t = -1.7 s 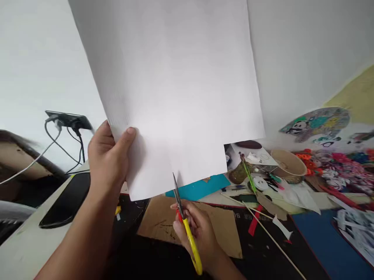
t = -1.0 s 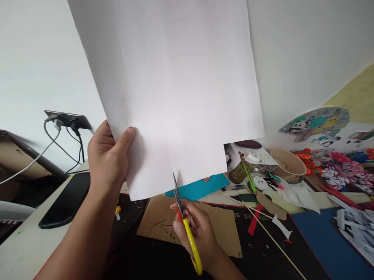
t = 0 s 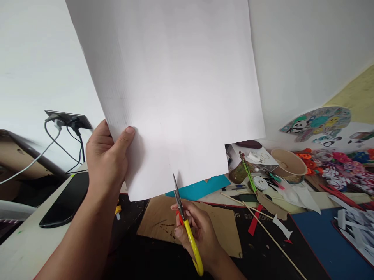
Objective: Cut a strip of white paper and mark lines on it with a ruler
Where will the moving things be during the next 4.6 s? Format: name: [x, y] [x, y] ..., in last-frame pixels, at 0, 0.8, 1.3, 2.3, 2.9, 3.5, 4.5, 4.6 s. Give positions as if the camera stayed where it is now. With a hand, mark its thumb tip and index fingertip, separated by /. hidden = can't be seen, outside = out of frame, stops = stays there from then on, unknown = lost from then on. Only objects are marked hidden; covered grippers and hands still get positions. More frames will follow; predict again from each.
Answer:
right hand: [169, 230]/[169, 210] [169, 239]/[169, 210] [168, 233]/[169, 211] [169, 232]/[169, 210] [170, 231]/[169, 211] [170, 230]/[170, 211] [172, 223]/[169, 212] [171, 222]/[169, 213]

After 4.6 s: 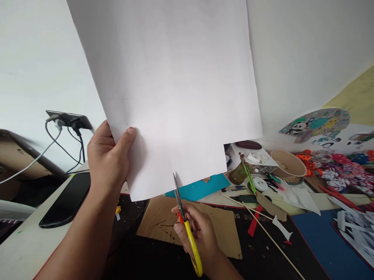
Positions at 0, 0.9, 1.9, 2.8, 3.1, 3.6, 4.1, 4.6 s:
large white paper sheet: [174, 89] [172, 90] [162, 82] [161, 81] [161, 81] [161, 81] [164, 82] [164, 82]
left hand: [137, 129]/[131, 119] [136, 129]/[131, 120] [126, 127]/[123, 121] [126, 127]/[123, 121] [126, 128]/[124, 122] [128, 128]/[125, 121] [130, 129]/[126, 121] [132, 129]/[127, 122]
right hand: [171, 223]/[168, 214] [170, 230]/[169, 212] [170, 224]/[168, 216] [171, 231]/[166, 211] [171, 231]/[167, 210] [170, 223]/[168, 217] [168, 225]/[168, 219] [170, 243]/[165, 219]

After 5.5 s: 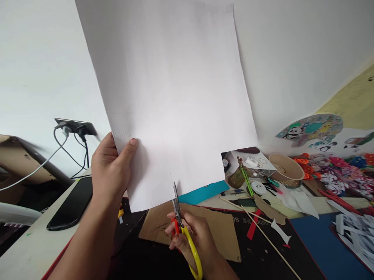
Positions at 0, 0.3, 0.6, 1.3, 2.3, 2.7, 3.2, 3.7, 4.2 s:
large white paper sheet: [169, 98] [171, 99] [168, 97] [174, 103] [178, 106] stops
left hand: [138, 139]/[134, 131] [139, 139]/[133, 130] [137, 139]/[131, 131] [142, 140]/[136, 132] [148, 143]/[144, 136] stops
right hand: [172, 237]/[166, 218] [172, 231]/[168, 218] [170, 235]/[167, 221] [170, 231]/[167, 221] [174, 220]/[170, 220] [176, 219]/[171, 220] [176, 218]/[172, 222] [176, 217]/[174, 223] [175, 217]/[174, 226]

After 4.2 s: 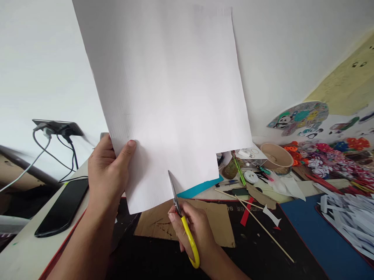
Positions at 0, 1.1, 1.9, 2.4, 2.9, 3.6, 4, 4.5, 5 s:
large white paper sheet: [165, 100] [164, 99] [167, 102] [165, 103] [166, 104] [163, 100] [157, 98] [151, 102] [151, 103]
left hand: [135, 141]/[131, 134] [134, 141]/[129, 134] [137, 144]/[132, 135] [138, 144]/[132, 135] [138, 144]/[133, 135] [138, 144]/[132, 135] [132, 142]/[126, 134] [128, 146]/[121, 139] [128, 149]/[121, 142]
right hand: [168, 212]/[168, 221] [161, 238]/[164, 214] [166, 223]/[167, 216] [166, 221]/[169, 220] [166, 218]/[170, 222] [169, 217]/[171, 222] [161, 238]/[166, 216] [158, 256]/[164, 223] [161, 244]/[166, 225]

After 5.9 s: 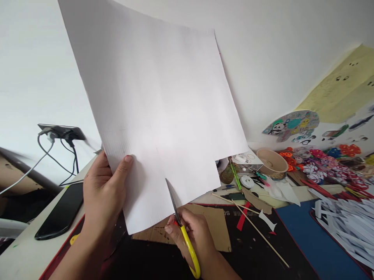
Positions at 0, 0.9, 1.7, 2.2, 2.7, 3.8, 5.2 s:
large white paper sheet: [154, 113] [154, 114] [156, 118] [156, 118] [153, 117] [152, 114] [142, 109]
yellow and red scissors: [181, 225] [177, 228] [179, 229] [180, 229] [180, 229] [180, 230] [177, 239]
left hand: [133, 154]/[127, 149] [132, 155]/[126, 149] [133, 160]/[127, 152] [133, 160]/[127, 154] [133, 160]/[127, 152] [133, 159]/[126, 152] [116, 166]/[110, 156]
right hand: [162, 227]/[168, 228] [158, 256]/[165, 232] [161, 243]/[174, 240] unknown

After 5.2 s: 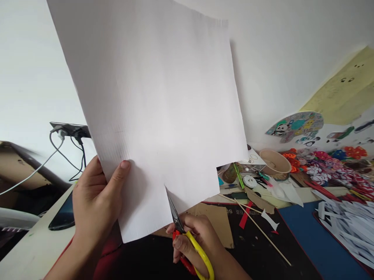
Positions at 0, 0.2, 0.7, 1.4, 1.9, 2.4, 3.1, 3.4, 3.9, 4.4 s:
large white paper sheet: [152, 109] [146, 104] [150, 103] [141, 107] [136, 107] [147, 114] [149, 126] [143, 135] [136, 131] [136, 130]
left hand: [128, 161]/[122, 152] [124, 159]/[117, 151] [121, 165]/[115, 156] [118, 161]/[111, 152] [114, 161]/[108, 153] [120, 167]/[114, 158] [123, 173]/[115, 159] [125, 176]/[119, 166] [127, 178]/[122, 168] [128, 179]/[123, 170]
right hand: [166, 245]/[165, 235] [166, 251]/[164, 235] [167, 257]/[163, 237] [173, 263]/[162, 237] [171, 253]/[162, 235] [163, 246]/[166, 246] [155, 250]/[167, 241] [160, 241]/[166, 239] [157, 238]/[168, 238] [158, 234]/[169, 238]

